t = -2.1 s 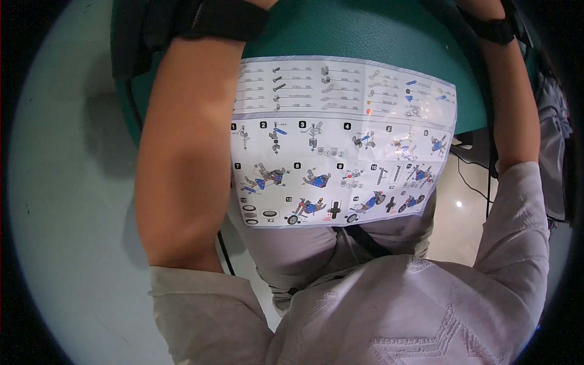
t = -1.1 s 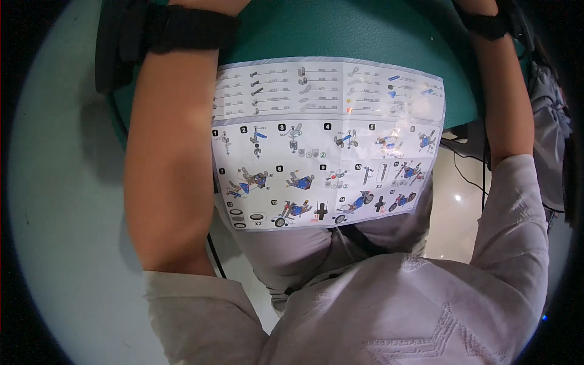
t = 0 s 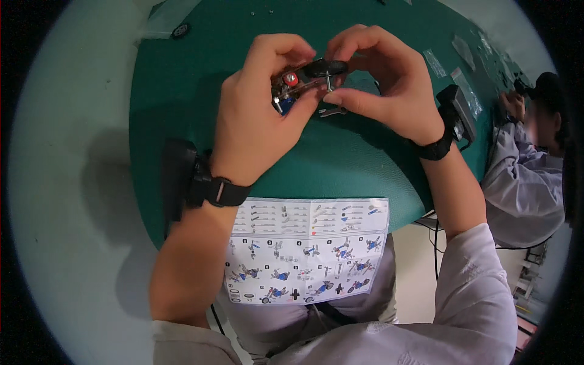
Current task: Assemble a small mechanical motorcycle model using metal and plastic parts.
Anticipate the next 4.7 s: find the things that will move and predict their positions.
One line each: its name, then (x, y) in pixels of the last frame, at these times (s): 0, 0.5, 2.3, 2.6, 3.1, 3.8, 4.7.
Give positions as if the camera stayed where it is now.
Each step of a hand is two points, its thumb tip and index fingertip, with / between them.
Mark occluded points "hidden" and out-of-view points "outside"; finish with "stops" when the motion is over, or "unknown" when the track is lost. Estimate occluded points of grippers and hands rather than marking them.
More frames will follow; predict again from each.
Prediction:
metal motorcycle frame with blue and red parts: (288, 89) (292, 104) hidden (300, 95) (289, 91) (314, 81) (328, 95)
black wheel with gray hub: (325, 68) (327, 80) (281, 70) (292, 72) (300, 68) (347, 96) (376, 124)
long silver axle screw: (328, 83) (333, 95) (306, 74) (319, 74) (323, 72) hidden hidden
left hand: (307, 86)/(306, 47) (311, 94)/(303, 72) (274, 91)/(259, 63) (273, 98)/(263, 75) (277, 98)/(268, 61) (321, 112)/(327, 89) (339, 140)/(370, 106)
right hand: (333, 98)/(333, 55) (339, 106)/(342, 68) (319, 91)/(314, 60) (325, 96)/(329, 50) (329, 89)/(334, 47) (354, 121)/(349, 89) (379, 142)/(375, 111)

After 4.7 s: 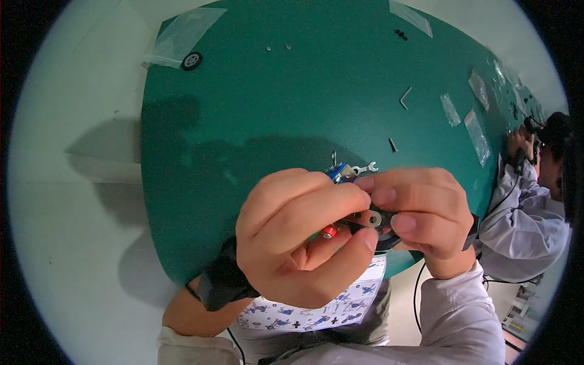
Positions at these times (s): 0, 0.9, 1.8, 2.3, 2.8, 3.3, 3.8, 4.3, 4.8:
metal motorcycle frame with blue and red parts: (341, 196) hidden hidden hidden (334, 172) (340, 190) (333, 192) (327, 192) (335, 197)
black wheel with gray hub: (381, 227) (378, 186) (386, 205) (366, 178) (355, 172) (350, 165) (341, 180) (343, 186) (343, 180)
long silver axle screw: hidden (374, 174) (385, 192) (367, 168) (357, 165) (350, 175) (346, 173) (345, 184) (344, 189)
left hand: (346, 231)/(377, 227) (332, 187)/(352, 170) (345, 204)/(366, 204) (330, 177)/(349, 164) (323, 170)/(331, 152) (339, 181)/(346, 155) (326, 185)/(330, 169) (326, 195)/(332, 165) (322, 196)/(328, 159)
right hand: (381, 234)/(382, 219) (369, 197)/(389, 171) (378, 201)/(390, 186) (367, 186)/(383, 163) (364, 185)/(372, 169) (360, 179)/(367, 157) (359, 188)/(369, 171) (357, 201)/(369, 182) (357, 193)/(369, 178)

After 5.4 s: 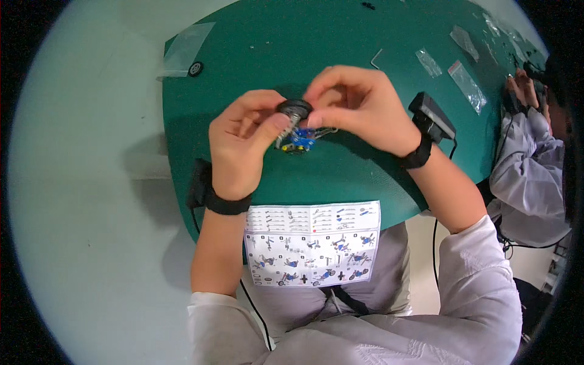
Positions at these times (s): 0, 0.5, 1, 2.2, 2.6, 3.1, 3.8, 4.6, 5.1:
metal motorcycle frame with blue and red parts: (295, 140) (283, 128) (288, 130) (296, 141) (307, 155) (308, 142) (294, 156) (302, 156) hidden
black wheel with gray hub: (294, 109) (275, 106) (292, 117) (315, 138) (316, 141) (325, 141) (327, 153) (334, 160) (328, 155)
long silver axle screw: (295, 118) (274, 112) (292, 112) (316, 131) (317, 135) (327, 134) (328, 149) (331, 152) (324, 148)
left hand: (281, 124)/(279, 102) (265, 113)/(257, 92) (282, 130)/(280, 108) (293, 141)/(285, 115) (299, 143)/(296, 121) (317, 149)/(314, 122) (326, 167)/(312, 136) (327, 174)/(315, 166) (322, 172)/(306, 162)
right hand: (313, 113)/(311, 98) (345, 53)/(348, 55) (344, 56)/(347, 57) (329, 150)/(330, 123) (328, 153)/(330, 127) (334, 156)/(337, 139) (337, 166)/(344, 143) (342, 46)/(335, 46) (272, 39)/(267, 32)

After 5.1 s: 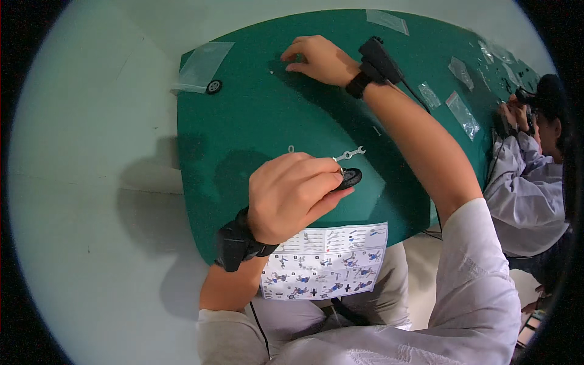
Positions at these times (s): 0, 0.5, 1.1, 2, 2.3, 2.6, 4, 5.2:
metal motorcycle frame with blue and red parts: hidden hidden hidden (325, 200) (334, 202) (337, 204) (334, 204) (313, 175)
black wheel with gray hub: (347, 178) (349, 178) (356, 182) (360, 190) (364, 192) (366, 197) (360, 194) (339, 166)
long silver axle screw: (343, 172) (345, 171) (350, 173) (356, 181) (359, 183) hidden hidden (339, 164)
small silver nut: (284, 64) (295, 87) (333, 173) (327, 182) (337, 183) (342, 186) (343, 182) hidden
left hand: (339, 193)/(329, 184) (341, 191)/(333, 179) (341, 197)/(336, 184) (338, 201)/(344, 191) (341, 195)/(348, 194) (341, 199)/(348, 198) (340, 197)/(349, 198) (333, 180)/(332, 159)
right hand: (289, 65)/(284, 57) (309, 83)/(301, 75) (357, 166)/(363, 151) (358, 176)/(367, 154) (362, 184)/(361, 161) (365, 201)/(363, 178) (363, 185)/(365, 174) (346, 123)/(361, 138)

